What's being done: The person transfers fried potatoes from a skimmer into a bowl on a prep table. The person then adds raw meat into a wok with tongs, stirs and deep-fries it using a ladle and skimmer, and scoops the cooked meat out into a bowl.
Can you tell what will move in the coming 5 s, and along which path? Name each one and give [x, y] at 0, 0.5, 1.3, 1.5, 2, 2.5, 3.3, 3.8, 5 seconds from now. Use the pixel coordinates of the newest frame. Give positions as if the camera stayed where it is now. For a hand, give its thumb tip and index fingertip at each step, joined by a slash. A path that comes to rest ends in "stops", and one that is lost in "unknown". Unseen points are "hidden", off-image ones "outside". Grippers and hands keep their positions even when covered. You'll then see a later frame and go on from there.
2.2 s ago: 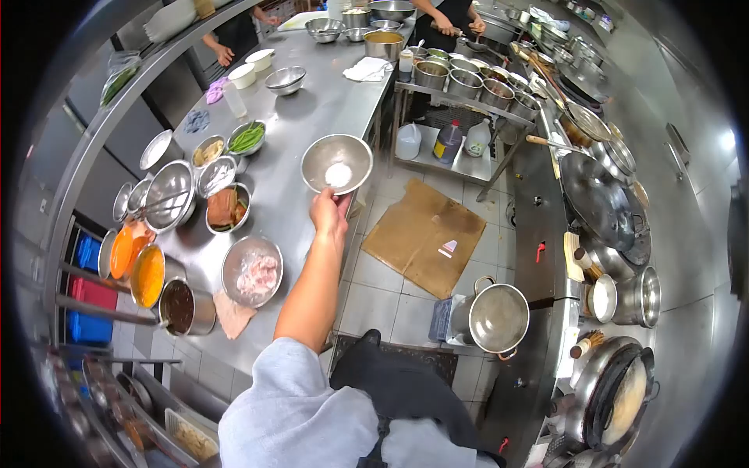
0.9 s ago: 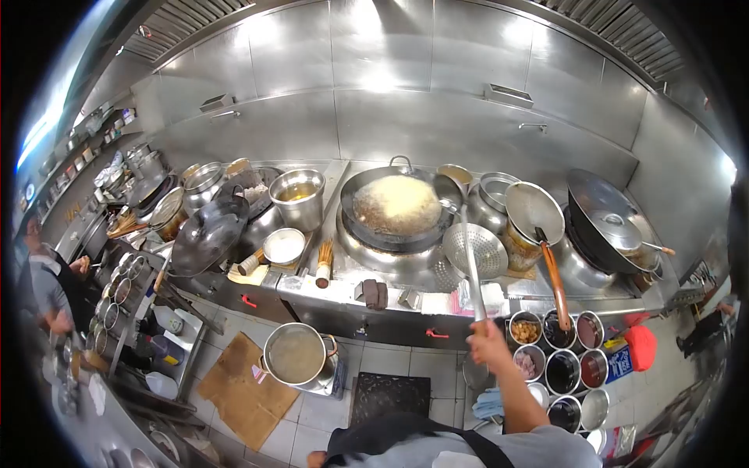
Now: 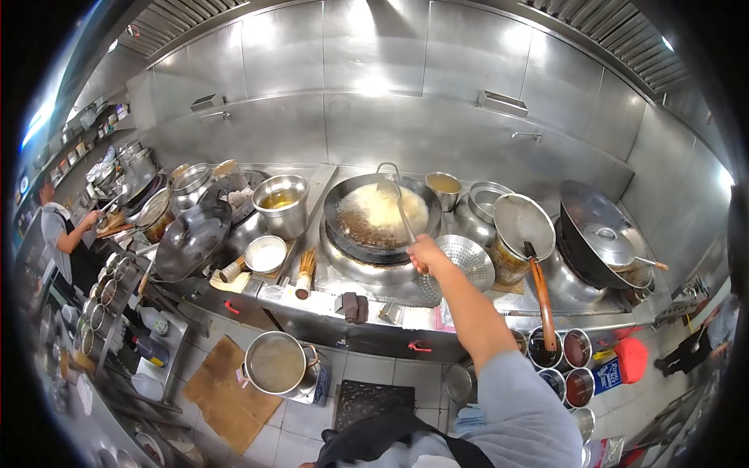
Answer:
long-handled steel ladle: [400, 211] [400, 219] [417, 219] [409, 203] [406, 216] [444, 256] [459, 303] [429, 327] [401, 209]
left hand: [319, 448]/[320, 448] [311, 436]/[313, 435] [319, 453]/[320, 451] [325, 464]/[326, 461] [311, 456]/[313, 454] [313, 463]/[315, 462] outside [305, 457]/[307, 457] outside
right hand: [408, 252]/[413, 243] [423, 274]/[426, 257] [438, 252]/[436, 242] [429, 249]/[428, 235] [424, 267]/[430, 251] [458, 309]/[466, 290] [467, 345]/[475, 335] [434, 393]/[446, 374] [418, 253]/[422, 239]

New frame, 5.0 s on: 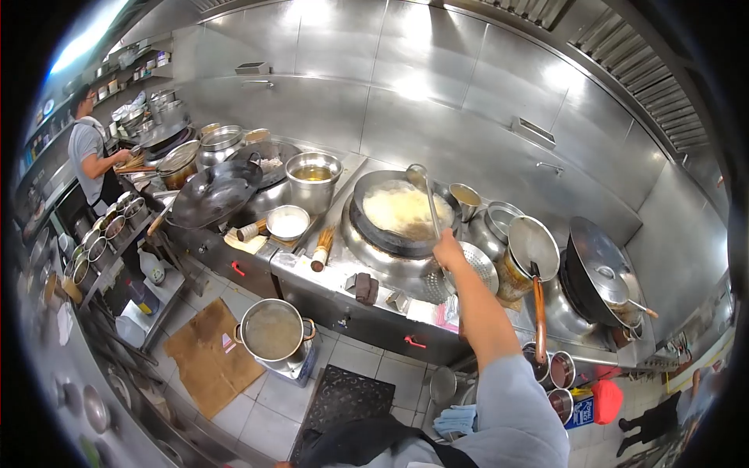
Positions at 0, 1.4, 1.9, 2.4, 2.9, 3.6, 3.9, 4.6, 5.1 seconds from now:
long-handled steel ladle: [431, 205] [434, 216] [470, 249] [484, 273] [485, 273] [473, 305] [467, 308] [469, 284] [348, 240]
left hand: [306, 461]/[306, 460] [287, 463]/[284, 458] [286, 433]/[288, 436] [287, 433]/[288, 434] [286, 438]/[285, 436] [288, 441]/[290, 443] [286, 438]/[289, 440] [275, 464]/[273, 456] [275, 435]/[277, 435]
right hand: [438, 247]/[444, 236] [443, 258]/[450, 245] [489, 297]/[494, 289] [504, 335]/[510, 324] [507, 322]/[507, 319] [470, 361]/[481, 346] [444, 366]/[452, 352] [461, 338]/[465, 331] [358, 282]/[362, 279]

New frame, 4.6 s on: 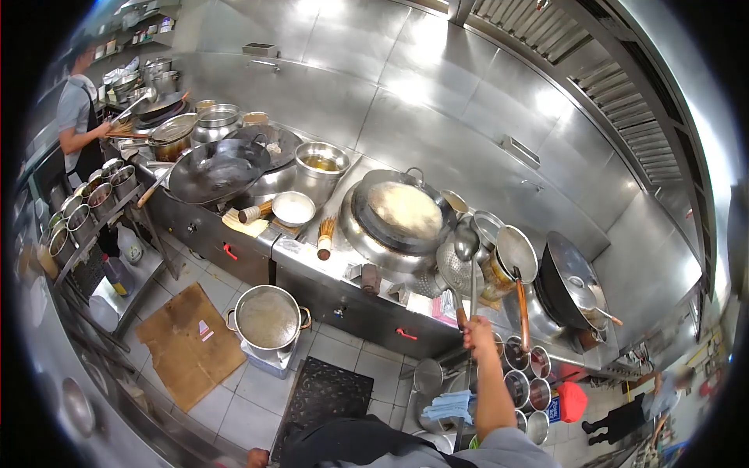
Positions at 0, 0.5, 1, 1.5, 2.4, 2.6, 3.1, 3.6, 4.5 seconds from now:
long-handled steel ladle: [473, 278] [375, 229] [434, 226] [445, 213] [425, 203] [425, 194] [412, 211] [440, 211] [474, 262]
left hand: [271, 460]/[268, 451] [273, 428]/[275, 428] [273, 449]/[274, 450] [265, 404]/[267, 404] [265, 424]/[264, 420] [252, 411]/[256, 412] [251, 411]/[252, 415] [272, 430]/[268, 428] [271, 398]/[274, 399]
right hand: [465, 325]/[467, 320] [389, 269]/[391, 266] [436, 281]/[443, 271] [450, 242]/[453, 240] [431, 223]/[434, 223] [426, 234]/[434, 223] [409, 246]/[415, 236] [442, 247]/[450, 236] [499, 300]/[498, 294]

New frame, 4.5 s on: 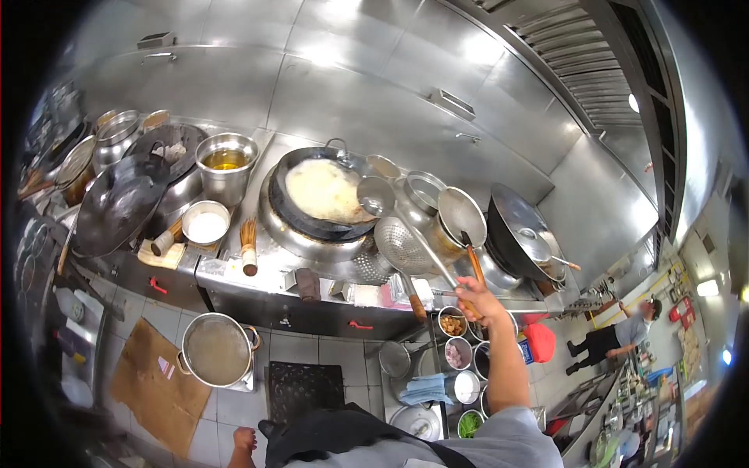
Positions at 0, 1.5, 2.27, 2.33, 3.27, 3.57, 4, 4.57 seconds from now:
long-handled steel ladle: [419, 240] [431, 281] [395, 309] [400, 310] [416, 293] stops
left hand: [253, 432]/[256, 431] [253, 453]/[256, 455] [245, 432]/[247, 433] [245, 434]/[247, 436] [260, 445]/[262, 445] [258, 460]/[259, 459] [238, 433]/[241, 435] [250, 458]/[249, 460]
right hand: [458, 291]/[456, 282] [435, 330]/[443, 315] [402, 375]/[409, 358] [409, 379]/[415, 362] [391, 430]/[393, 425] [380, 433]/[377, 428] [330, 412]/[328, 404] [346, 408]/[347, 408]

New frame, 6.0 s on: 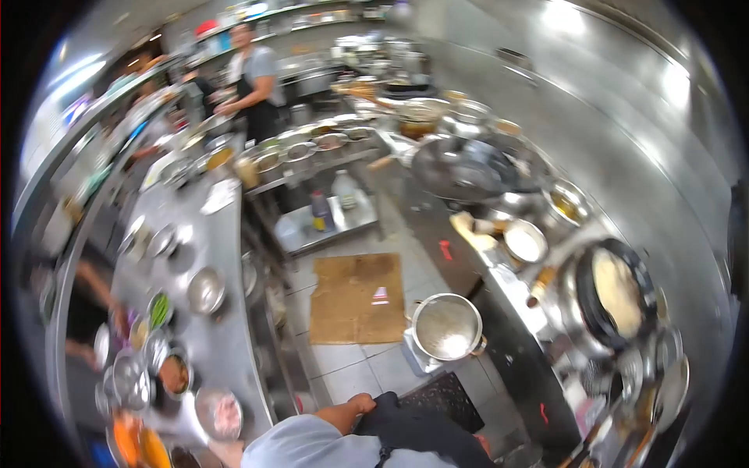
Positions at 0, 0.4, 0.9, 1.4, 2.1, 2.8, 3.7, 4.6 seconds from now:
long-handled steel ladle: [603, 426] [603, 426] [600, 427] [652, 428] [668, 404] [646, 291] [654, 332] [647, 357]
perforated skimmer with wooden handle: [628, 372] [628, 372] [628, 372] [625, 384] [667, 306] [624, 236] [617, 273] [629, 303]
left hand: [375, 407]/[371, 406] [389, 391]/[385, 392] [468, 413]/[466, 415] [607, 421]/[599, 429] [611, 384]/[619, 356] [599, 241]/[598, 236] [598, 301]/[597, 299] [627, 333]/[624, 333]
right hand: [466, 437]/[467, 437] outside outside outside [609, 462]/[620, 453] [660, 326]/[660, 316] [665, 372]/[666, 359] [620, 404]/[634, 393]

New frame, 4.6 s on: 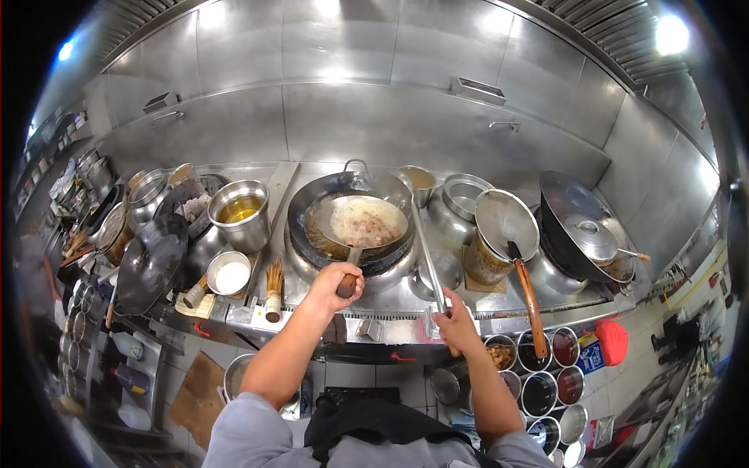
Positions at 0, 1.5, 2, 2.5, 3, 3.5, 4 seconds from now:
long-handled steel ladle: [424, 248] [447, 276] [452, 307] [454, 319] stops
perforated skimmer with wooden handle: [362, 223] [327, 223] stops
left hand: [359, 270]/[356, 271] [313, 309]/[308, 302] stops
right hand: [434, 317]/[443, 291] [437, 363]/[450, 338] [435, 359]/[442, 344] [407, 373]/[417, 361] [415, 360]/[414, 363] [420, 370]/[415, 377] [473, 364]/[456, 364]

